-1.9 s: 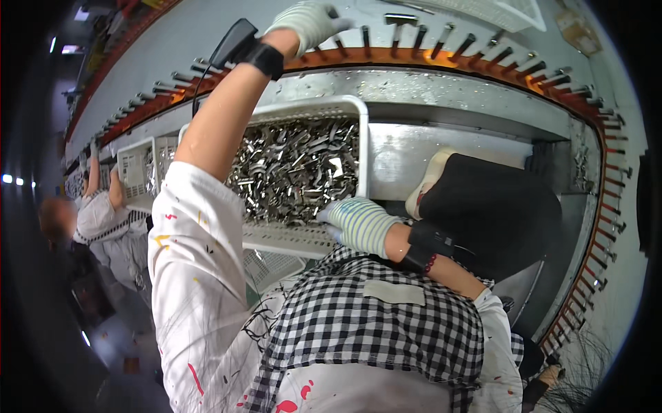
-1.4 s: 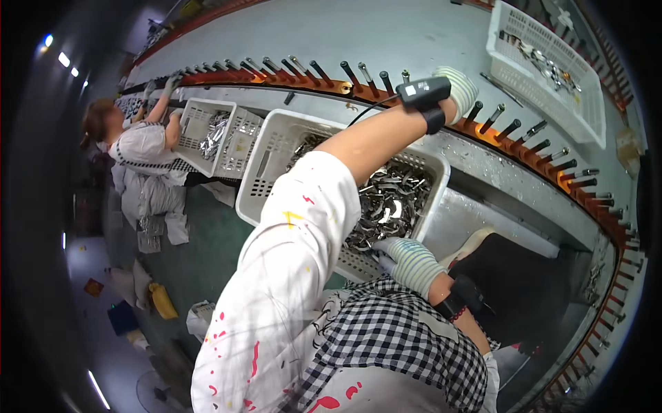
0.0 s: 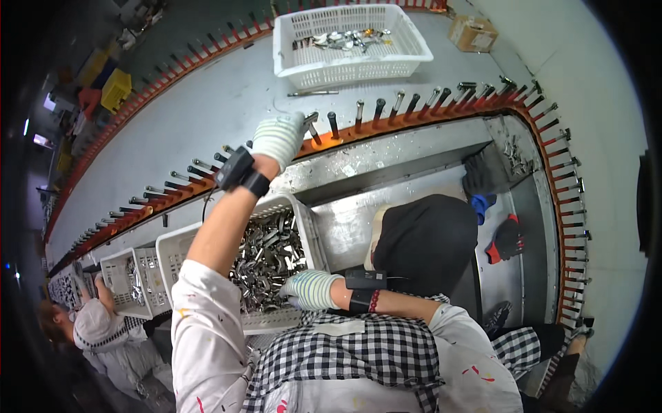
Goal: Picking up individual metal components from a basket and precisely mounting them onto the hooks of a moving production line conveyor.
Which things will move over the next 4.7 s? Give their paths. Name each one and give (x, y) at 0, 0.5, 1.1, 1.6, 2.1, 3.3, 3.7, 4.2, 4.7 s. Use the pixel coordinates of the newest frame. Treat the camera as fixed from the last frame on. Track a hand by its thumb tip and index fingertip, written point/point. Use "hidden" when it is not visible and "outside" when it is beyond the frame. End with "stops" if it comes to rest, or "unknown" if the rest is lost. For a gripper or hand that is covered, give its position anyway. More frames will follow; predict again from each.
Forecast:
left hand: (309, 129)/(302, 121) (262, 141)/(257, 131) (228, 145)/(225, 138) (289, 234)/(269, 217) (335, 230)/(333, 229) (292, 230)/(253, 212) (318, 251)/(316, 240) (323, 255)/(319, 259) unknown
right hand: (292, 300)/(286, 294) (260, 278)/(250, 272) (372, 98)/(379, 97) (315, 126)/(322, 126) (387, 86)/(391, 82) (308, 216)/(286, 187) (362, 97)/(367, 85) (372, 102)/(359, 96) (294, 164)/(279, 137)

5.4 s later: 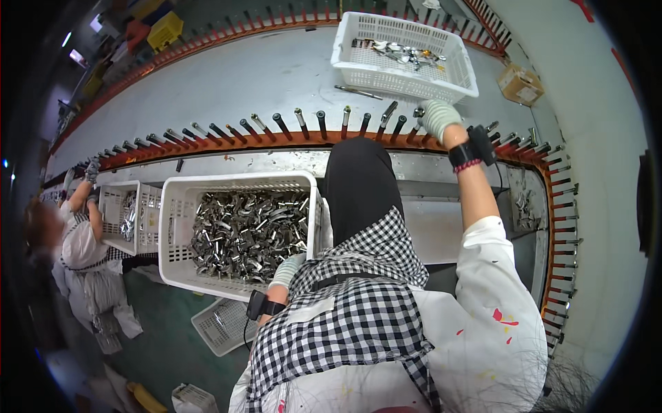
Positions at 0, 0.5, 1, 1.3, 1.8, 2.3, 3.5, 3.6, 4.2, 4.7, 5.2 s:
curved metal lever piece: hidden hidden hidden hidden hidden hidden (281, 200) (272, 209) (337, 226) (307, 249) (310, 242)
curved metal lever piece: hidden hidden hidden hidden hidden hidden hidden hidden (295, 263) (281, 283) (281, 268)
left hand: (307, 263)/(306, 263) (310, 265)/(308, 261) (313, 265)/(314, 263) (312, 269)/(314, 264) (313, 267)/(312, 265) (311, 266)/(310, 264) (308, 262)/(308, 258) (304, 256)/(303, 250) (303, 267)/(294, 258) (292, 283)/(280, 272) (290, 277)/(277, 263)
right hand: (420, 117)/(421, 111) (371, 97)/(381, 95) (286, 161)/(265, 136) (264, 129)/(264, 125) (340, 120)/(342, 114) (371, 90)/(381, 70) (281, 212)/(273, 195) (276, 219)/(268, 202) (330, 240)/(330, 229) (311, 258)/(304, 244) (311, 254)/(306, 237)

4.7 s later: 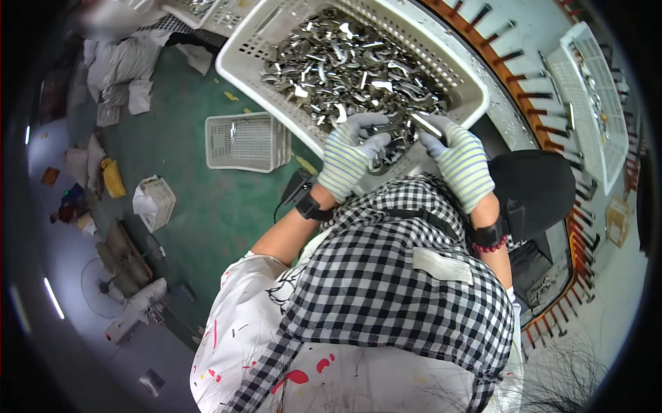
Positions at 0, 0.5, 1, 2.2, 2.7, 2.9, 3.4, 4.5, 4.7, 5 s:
curved metal lever piece: (381, 129) (401, 117) (518, 32) (568, 106) (466, 123) (471, 131) hidden hidden hidden hidden
curved metal lever piece: hidden hidden hidden (436, 100) (406, 111) (406, 108) (573, 115) (590, 224) (541, 200) (418, 198)
curved metal lever piece: hidden hidden hidden hidden hidden hidden hidden (403, 141) (396, 140) (388, 162)
left hand: (387, 139)/(384, 121) (395, 132)/(395, 111) (466, 49)/(470, 20) (435, 113)/(444, 90) (414, 119)/(420, 94) (409, 115)/(419, 90) (540, 108)/(558, 78) (404, 149)/(411, 134) (399, 147)/(413, 129) (398, 179)/(415, 157)
right hand: (424, 135)/(426, 119) (431, 132)/(436, 116) (458, 153)/(460, 138) (559, 109)/(563, 112) (441, 122)/(452, 117) (446, 128)/(459, 116) (407, 166)/(415, 140) (585, 211)/(592, 207) (537, 195)/(554, 180) (410, 190)/(427, 166)

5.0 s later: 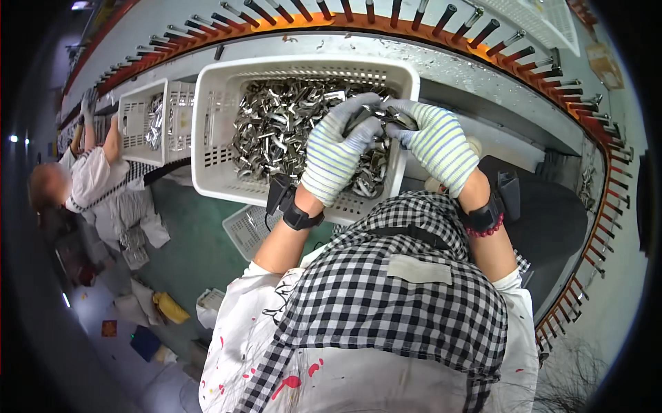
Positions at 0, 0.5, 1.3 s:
curved metal lever piece: (358, 118) (324, 135) hidden
left hand: (374, 121)/(372, 100) (336, 141)/(331, 112) (465, 21)/(458, 13)
right hand: (393, 130)/(388, 106) (376, 165)/(374, 127) (378, 205)/(379, 188)

